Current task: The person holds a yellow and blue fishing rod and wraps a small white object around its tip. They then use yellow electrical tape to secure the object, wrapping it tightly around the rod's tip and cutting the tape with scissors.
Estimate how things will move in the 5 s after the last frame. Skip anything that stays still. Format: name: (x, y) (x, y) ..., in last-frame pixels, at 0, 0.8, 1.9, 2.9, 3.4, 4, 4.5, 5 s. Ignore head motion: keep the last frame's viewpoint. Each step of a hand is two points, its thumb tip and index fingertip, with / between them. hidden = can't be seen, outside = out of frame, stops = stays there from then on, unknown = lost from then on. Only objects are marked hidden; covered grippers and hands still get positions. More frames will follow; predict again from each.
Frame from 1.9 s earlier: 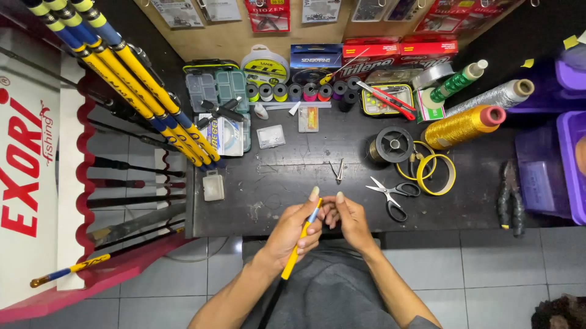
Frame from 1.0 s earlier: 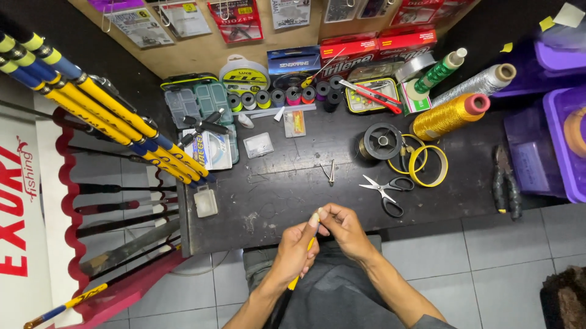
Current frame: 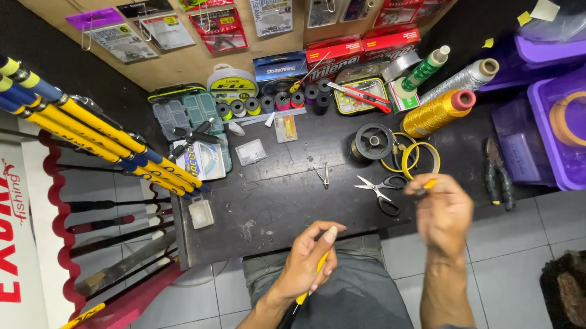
yellow, blue and black telescopic fishing rod: (303, 296) (290, 284) (289, 301) (283, 304) (291, 242) (261, 271) (258, 275) (277, 214)
left hand: (332, 231)/(345, 230) (305, 224)/(314, 230) (308, 240)/(322, 238) (303, 241)/(317, 235) (282, 256)/(293, 245) (255, 285)/(258, 281) (259, 287)/(251, 274) (273, 243)/(285, 225)

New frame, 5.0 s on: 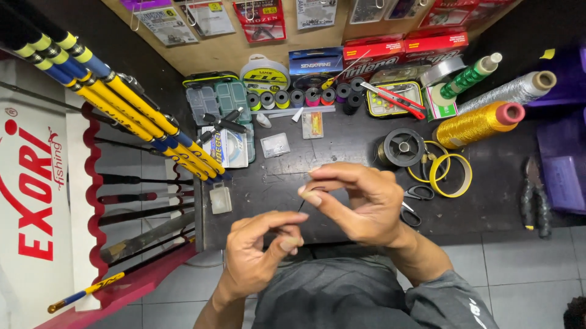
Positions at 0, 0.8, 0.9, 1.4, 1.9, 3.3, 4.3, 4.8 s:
yellow, blue and black telescopic fishing rod: (300, 207) hidden hidden hidden (273, 185) (273, 194) stops
left hand: (294, 236)/(306, 220) (320, 130)/(331, 138) (320, 126)/(327, 136) (317, 112)/(316, 122) (312, 114)/(313, 118) (316, 117)/(314, 111) (319, 117)/(316, 109) (321, 118)/(318, 109)
right hand: (309, 194)/(315, 175) (326, 142)/(331, 138) (329, 137)/(330, 134) (325, 122)/(329, 121) (323, 120)/(325, 116) (324, 115)/(350, 101) (325, 116)/(346, 107) (324, 112)/(342, 111)

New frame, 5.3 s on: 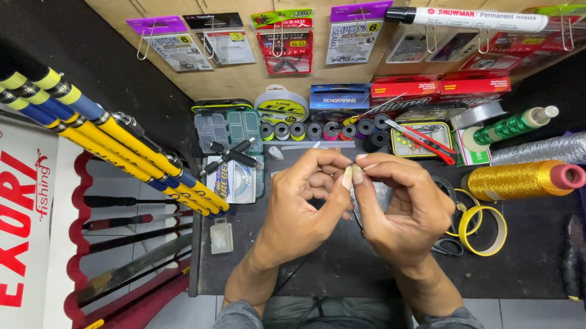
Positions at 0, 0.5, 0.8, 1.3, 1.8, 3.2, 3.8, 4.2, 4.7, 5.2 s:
left hand: (353, 181)/(348, 167) (353, 180)/(350, 168) (353, 182)/(351, 170) (354, 180)/(349, 166) (351, 180)/(350, 167) (349, 180)/(347, 167) (349, 182)/(345, 169) (349, 179)/(344, 168) (351, 181)/(352, 161) (343, 170)/(347, 165)
right hand: (357, 168)/(372, 171) (361, 171)/(369, 160) (360, 171)/(380, 159) (359, 173)/(383, 157) (361, 171)/(380, 163) (355, 169)/(375, 159) (354, 169)/(380, 158) (358, 171)/(383, 172) (361, 171)/(391, 176) (352, 185)/(383, 180)

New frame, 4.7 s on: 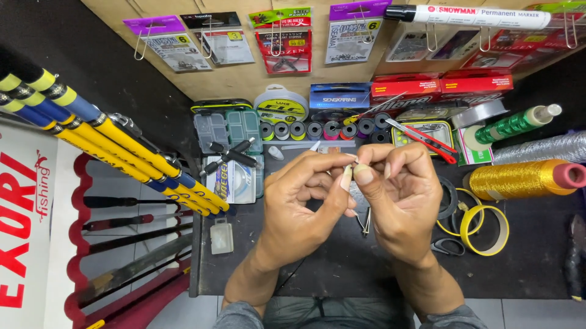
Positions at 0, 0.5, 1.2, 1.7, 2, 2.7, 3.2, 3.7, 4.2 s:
yellow, blue and black telescopic fishing rod: (294, 271) (296, 267) (299, 262) (305, 259) (332, 248) (289, 324) outside outside outside
left hand: (350, 182)/(351, 161) (342, 170)/(346, 165) (316, 162)/(322, 169) (323, 187)/(315, 164) (325, 249)/(324, 231) (266, 315)/(267, 307) outside/(278, 326) outside/(285, 320) outside
right hand: (360, 172)/(391, 176) (352, 185)/(383, 180) (328, 208)/(354, 187) (339, 205)/(338, 200) (360, 211)/(352, 211) (411, 234)/(396, 234) (447, 274)/(413, 243) (490, 281)/(467, 259) (529, 287)/(522, 276)

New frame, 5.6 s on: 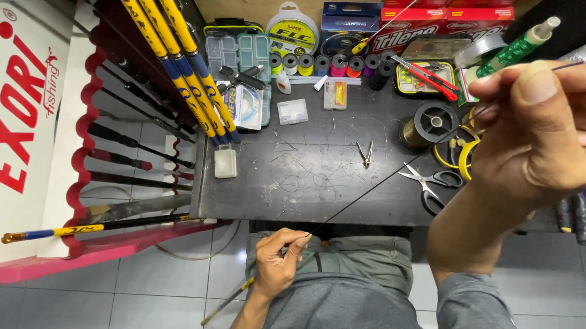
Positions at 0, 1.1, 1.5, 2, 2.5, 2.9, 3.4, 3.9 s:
yellow, blue and black telescopic fishing rod: (316, 229) (256, 266) (249, 279) (249, 259) (279, 208) (320, 190) (327, 211) (348, 204)
left hand: (304, 239)/(310, 237) (219, 303)/(223, 280) (225, 305)/(229, 299) (223, 294)/(222, 299) (255, 260)/(247, 265) (284, 251)/(277, 258) (321, 213)/(321, 201) (373, 176)/(380, 185)
right hand: (536, 77)/(519, 84) (519, 75)/(497, 67) (528, 81)/(505, 74) (348, 125)/(346, 126) (315, 159)/(309, 150) (338, 169)/(326, 159) (344, 187)/(326, 205) (348, 222)/(336, 223)

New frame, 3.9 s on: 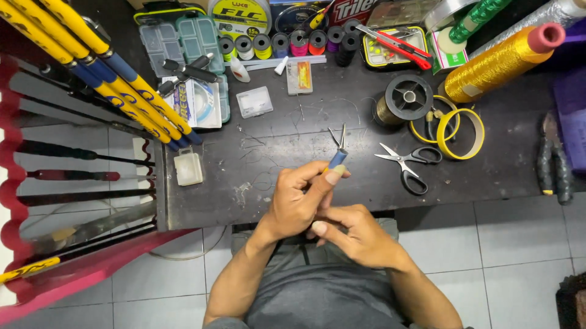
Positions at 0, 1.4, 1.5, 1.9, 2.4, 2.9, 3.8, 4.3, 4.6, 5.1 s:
yellow, blue and black telescopic fishing rod: (316, 206) (286, 249) (287, 249) (294, 250) (291, 251) (288, 237) (282, 213) (279, 234) (279, 239) (281, 239)
wide yellow tape roll: (461, 133) (503, 121) (502, 120) (495, 123) stops
narrow yellow tape roll: (435, 120) (435, 120) (435, 120) (435, 120) (453, 124) (408, 146) (357, 159) (345, 175) stops
left hand: (336, 174)/(346, 183) (299, 200)/(316, 211) (300, 200)/(317, 210) (308, 197)/(322, 209) (304, 193)/(320, 203) (301, 176)/(317, 176) (308, 180)/(308, 167) (308, 195)/(295, 167) (308, 200)/(299, 176) (309, 200)/(303, 178)
right hand: (319, 223)/(307, 225) (487, 136)/(489, 128) (484, 133)/(489, 127) (421, 137)/(431, 130) (458, 141)/(460, 141) (444, 160)/(449, 159) (378, 177)/(371, 170) (352, 182)/(347, 178) (346, 183)/(341, 185) (344, 183)/(340, 183)

